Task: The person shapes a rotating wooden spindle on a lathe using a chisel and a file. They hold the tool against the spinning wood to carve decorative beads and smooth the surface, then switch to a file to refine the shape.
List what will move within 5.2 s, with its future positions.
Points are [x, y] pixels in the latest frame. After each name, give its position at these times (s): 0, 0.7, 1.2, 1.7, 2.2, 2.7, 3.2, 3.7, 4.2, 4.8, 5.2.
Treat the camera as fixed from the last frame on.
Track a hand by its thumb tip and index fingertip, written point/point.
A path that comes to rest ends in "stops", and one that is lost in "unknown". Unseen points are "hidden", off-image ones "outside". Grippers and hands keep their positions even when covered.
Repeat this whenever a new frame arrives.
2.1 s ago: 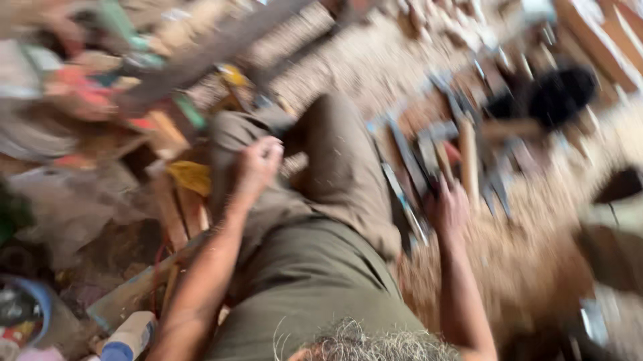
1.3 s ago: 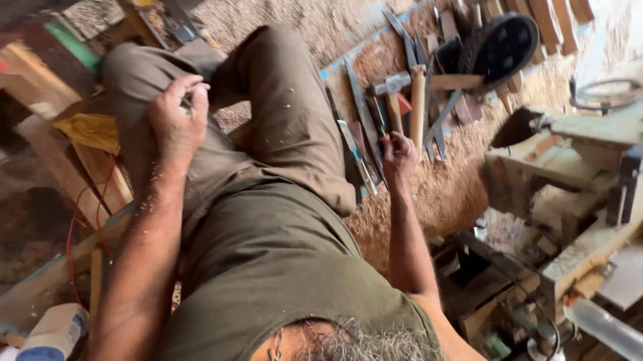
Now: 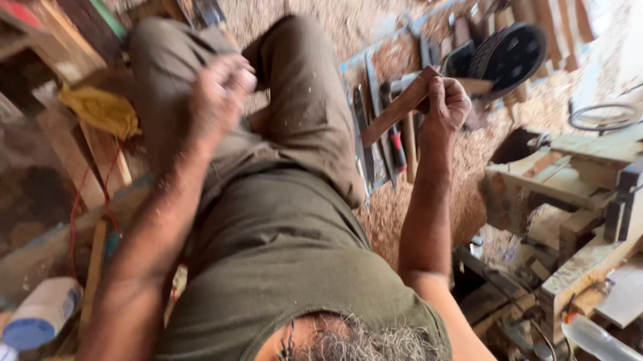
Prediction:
dark reddish-brown sandpaper strip: [399, 107] outside outside outside outside outside outside outside outside outside outside
left hand: [253, 72]/[251, 61] outside outside outside outside outside outside outside outside outside outside
right hand: [432, 80]/[425, 87] outside outside outside outside outside outside outside outside outside outside

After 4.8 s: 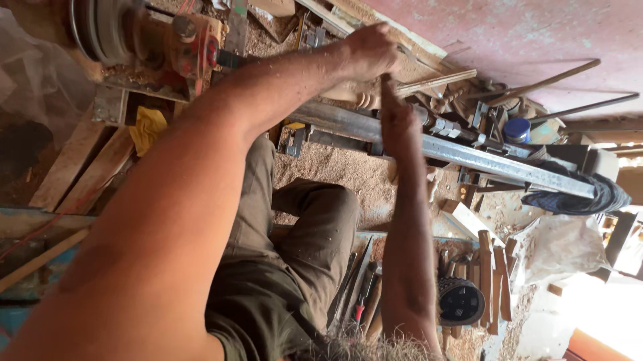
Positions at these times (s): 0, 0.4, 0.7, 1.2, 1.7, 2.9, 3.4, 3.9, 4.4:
dark reddish-brown sandpaper strip: [387, 83] [375, 88] [393, 89] [380, 95] [378, 103] [376, 99] [389, 72] [369, 87] [388, 86]
left hand: [386, 74]/[373, 73] [360, 86]/[364, 83] [386, 87]/[384, 72] [387, 107]/[376, 90] [374, 103]/[360, 91] [366, 101]/[365, 95] [373, 72]/[375, 68] [353, 89]/[358, 88] [375, 66]/[373, 69]
right hand: [387, 108]/[386, 79] [375, 112]/[374, 86] [395, 104]/[390, 95] [391, 113]/[387, 103] [382, 113]/[382, 102] [377, 111]/[376, 99] [399, 103]/[392, 93] [374, 111]/[370, 91] [388, 109]/[392, 86]

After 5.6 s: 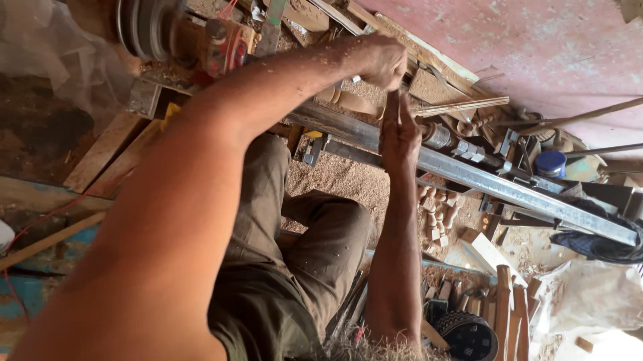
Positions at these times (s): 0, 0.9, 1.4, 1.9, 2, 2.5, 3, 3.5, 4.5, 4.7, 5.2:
dark reddish-brown sandpaper strip: [394, 100] [366, 114] [350, 97] [347, 89] [385, 85] [367, 99] [352, 94] [354, 94] [355, 82] [355, 85] [331, 87]
left hand: [388, 82]/[380, 80] [385, 105]/[367, 93] [364, 96]/[349, 81] [380, 90]/[357, 77] [399, 79]/[374, 72] [387, 78]/[359, 66] [379, 92]/[357, 85] [348, 91]/[339, 89] [337, 72]/[338, 64] [340, 83]/[342, 78] [352, 74]/[329, 65]
right hand: [389, 117]/[390, 101] [360, 129]/[370, 114] [344, 115]/[354, 95] [345, 107]/[359, 90] [379, 98]/[383, 85] [371, 110]/[374, 94] [352, 115]/[357, 90] [355, 111]/[355, 95] [354, 107]/[355, 95] [348, 101]/[347, 89] [331, 102]/[333, 79]

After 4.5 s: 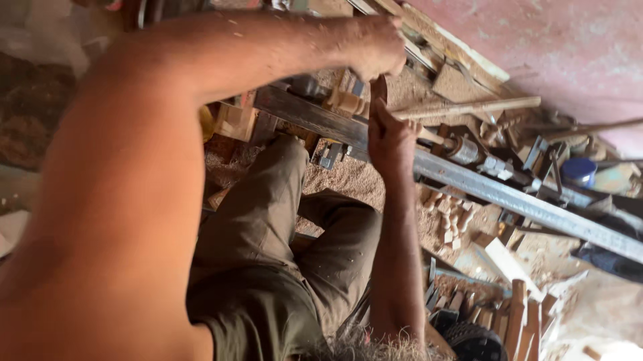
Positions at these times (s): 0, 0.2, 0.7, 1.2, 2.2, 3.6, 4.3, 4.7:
dark reddish-brown sandpaper strip: [379, 90] [379, 93] [354, 94] [363, 95] [402, 99] [371, 92] [379, 98] [401, 106]
left hand: [361, 79]/[363, 70] [364, 90]/[365, 86] [376, 80]/[352, 70] [367, 88]/[357, 80] [411, 83]/[386, 76] [351, 79]/[357, 82] [386, 97]/[363, 88] [421, 85]/[397, 79]
right hand: [377, 118]/[378, 105] [371, 111]/[370, 97] [353, 112]/[357, 88] [362, 113]/[366, 92] [405, 119]/[421, 97] [365, 119]/[372, 103] [370, 134]/[377, 107] [404, 130]/[402, 115]

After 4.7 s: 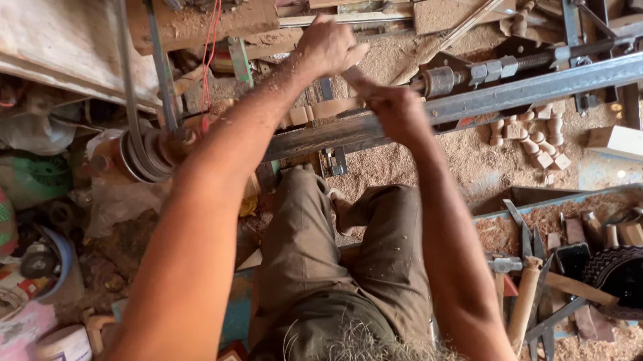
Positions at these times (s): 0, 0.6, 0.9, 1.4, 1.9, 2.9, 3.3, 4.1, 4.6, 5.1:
dark reddish-brown sandpaper strip: [360, 81] [371, 83] [371, 83] [367, 88] [393, 71] [480, 172] [557, 349] [441, 320] stops
left hand: [368, 50]/[342, 62] [357, 71]/[355, 78] [352, 80]/[352, 77] [353, 60]/[354, 78] [365, 55]/[363, 62] [347, 100]/[339, 103] [348, 122]/[352, 121] [408, 251]/[406, 248] [443, 259]/[438, 257] [406, 259]/[407, 256]
right hand: [373, 100]/[363, 88] [380, 114]/[369, 86] [384, 102]/[371, 88] [382, 112]/[378, 84] [400, 94]/[396, 63] [479, 218]/[469, 212] outside [538, 323]/[541, 319] [566, 335]/[567, 336] outside

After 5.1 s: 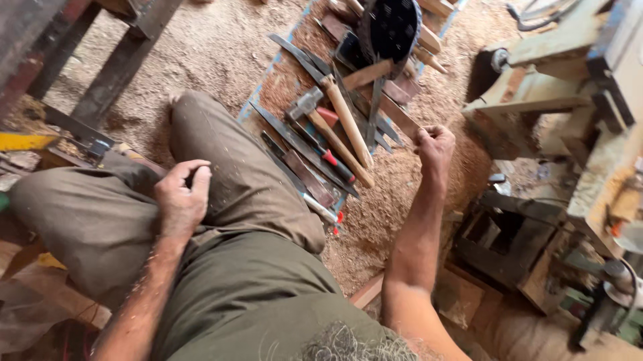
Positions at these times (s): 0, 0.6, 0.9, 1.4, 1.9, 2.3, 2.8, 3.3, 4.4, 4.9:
tan sandpaper strip: [400, 117] [111, 243] [56, 273] [166, 211] outside outside outside outside outside outside
left hand: [206, 167]/[207, 162] [54, 240]/[58, 231] [9, 259]/outside [117, 193]/[94, 200] outside outside outside outside outside outside
right hand: [421, 130]/[418, 132] [150, 230]/[162, 217] [98, 244]/[102, 228] [220, 205]/[200, 178] outside outside outside outside outside outside

